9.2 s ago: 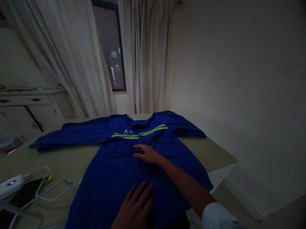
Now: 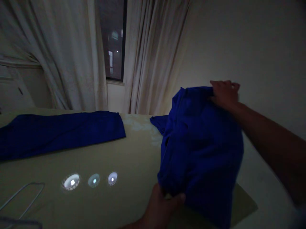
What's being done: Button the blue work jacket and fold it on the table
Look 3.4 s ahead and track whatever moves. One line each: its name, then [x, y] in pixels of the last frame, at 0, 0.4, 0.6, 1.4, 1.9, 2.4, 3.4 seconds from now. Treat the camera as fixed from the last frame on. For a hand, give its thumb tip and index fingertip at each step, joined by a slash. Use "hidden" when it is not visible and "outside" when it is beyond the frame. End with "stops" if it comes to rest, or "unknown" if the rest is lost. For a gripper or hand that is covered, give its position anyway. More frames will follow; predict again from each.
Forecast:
blue work jacket with reflective stripes: [201, 149] [184, 142] [191, 140] stops
blue work jacket with reflective stripes: [60, 132] [60, 132] [52, 132] [118, 157] [135, 146] [136, 183] [143, 173]
left hand: [185, 207]/[180, 187] [129, 165]/[130, 155] [116, 140]/[114, 133] [87, 136]/[83, 138] [105, 133]/[100, 132] [73, 189]/[80, 179] [123, 151]/[125, 150]
right hand: [207, 94]/[204, 97] [158, 132]/[160, 128] [157, 147]/[157, 139] [156, 136]/[159, 125] [174, 133]/[173, 122] [194, 158]/[187, 152] unknown

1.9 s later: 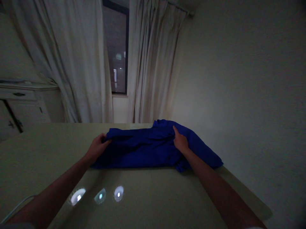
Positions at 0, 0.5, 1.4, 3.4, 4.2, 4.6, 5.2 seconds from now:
blue work jacket with reflective stripes: [139, 148] [141, 177] [148, 176] [165, 159] [142, 200] [138, 205] [137, 209]
left hand: [113, 139]/[109, 139] [88, 190]/[93, 182] [129, 157]/[131, 156] [145, 133]/[144, 128] outside/[130, 217] outside/[132, 219] outside/[132, 221]
right hand: [175, 138]/[174, 127] [194, 158]/[188, 154] unknown

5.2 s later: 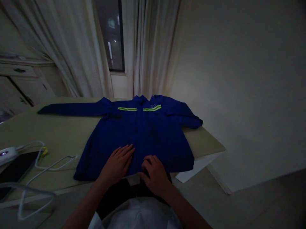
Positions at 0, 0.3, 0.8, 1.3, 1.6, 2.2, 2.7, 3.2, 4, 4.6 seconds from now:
blue work jacket with reflective stripes: [138, 135] [138, 135] [138, 135] [139, 136] [141, 134] [139, 129] [139, 127] stops
left hand: [131, 157]/[136, 150] [131, 158]/[136, 150] [130, 157]/[135, 149] [136, 134]/[138, 135] [137, 112]/[139, 111] [135, 115]/[136, 111] stops
right hand: [138, 173]/[142, 168] [137, 170]/[141, 167] [149, 158]/[148, 164] [153, 155]/[148, 148] [147, 122]/[147, 123] [138, 106]/[141, 107] stops

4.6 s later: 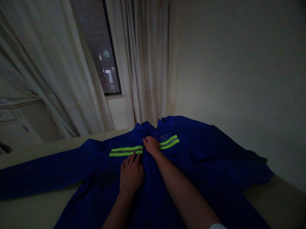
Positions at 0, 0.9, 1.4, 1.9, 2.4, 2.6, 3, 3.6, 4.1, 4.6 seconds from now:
blue work jacket with reflective stripes: [149, 184] [155, 199] [153, 226] [158, 228] [149, 205] [150, 211] [152, 216] [153, 210] [157, 208] [160, 202]
left hand: [138, 164]/[139, 154] [142, 163]/[140, 153] [138, 164]/[140, 155] [143, 164]/[142, 154] [143, 164]/[143, 153] [143, 164]/[143, 153] [143, 165]/[144, 153] [146, 149]/[146, 140] [152, 148]/[147, 142] [149, 145]/[147, 139]
right hand: [144, 139]/[145, 142] [154, 134]/[154, 137] outside/[129, 220] [149, 189]/[148, 181] [145, 140]/[145, 138] [144, 140]/[143, 139] [148, 141]/[144, 140] [150, 139]/[147, 140] [149, 140]/[147, 142] [145, 142]/[146, 139]

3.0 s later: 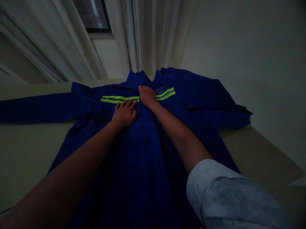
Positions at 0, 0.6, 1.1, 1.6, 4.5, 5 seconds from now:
blue work jacket with reflective stripes: [141, 143] [142, 141] [146, 140] [149, 137] [146, 132] [148, 130]
left hand: [135, 111]/[137, 102] [139, 98]/[140, 91] [145, 97]/[142, 93] [143, 95]/[142, 91] stops

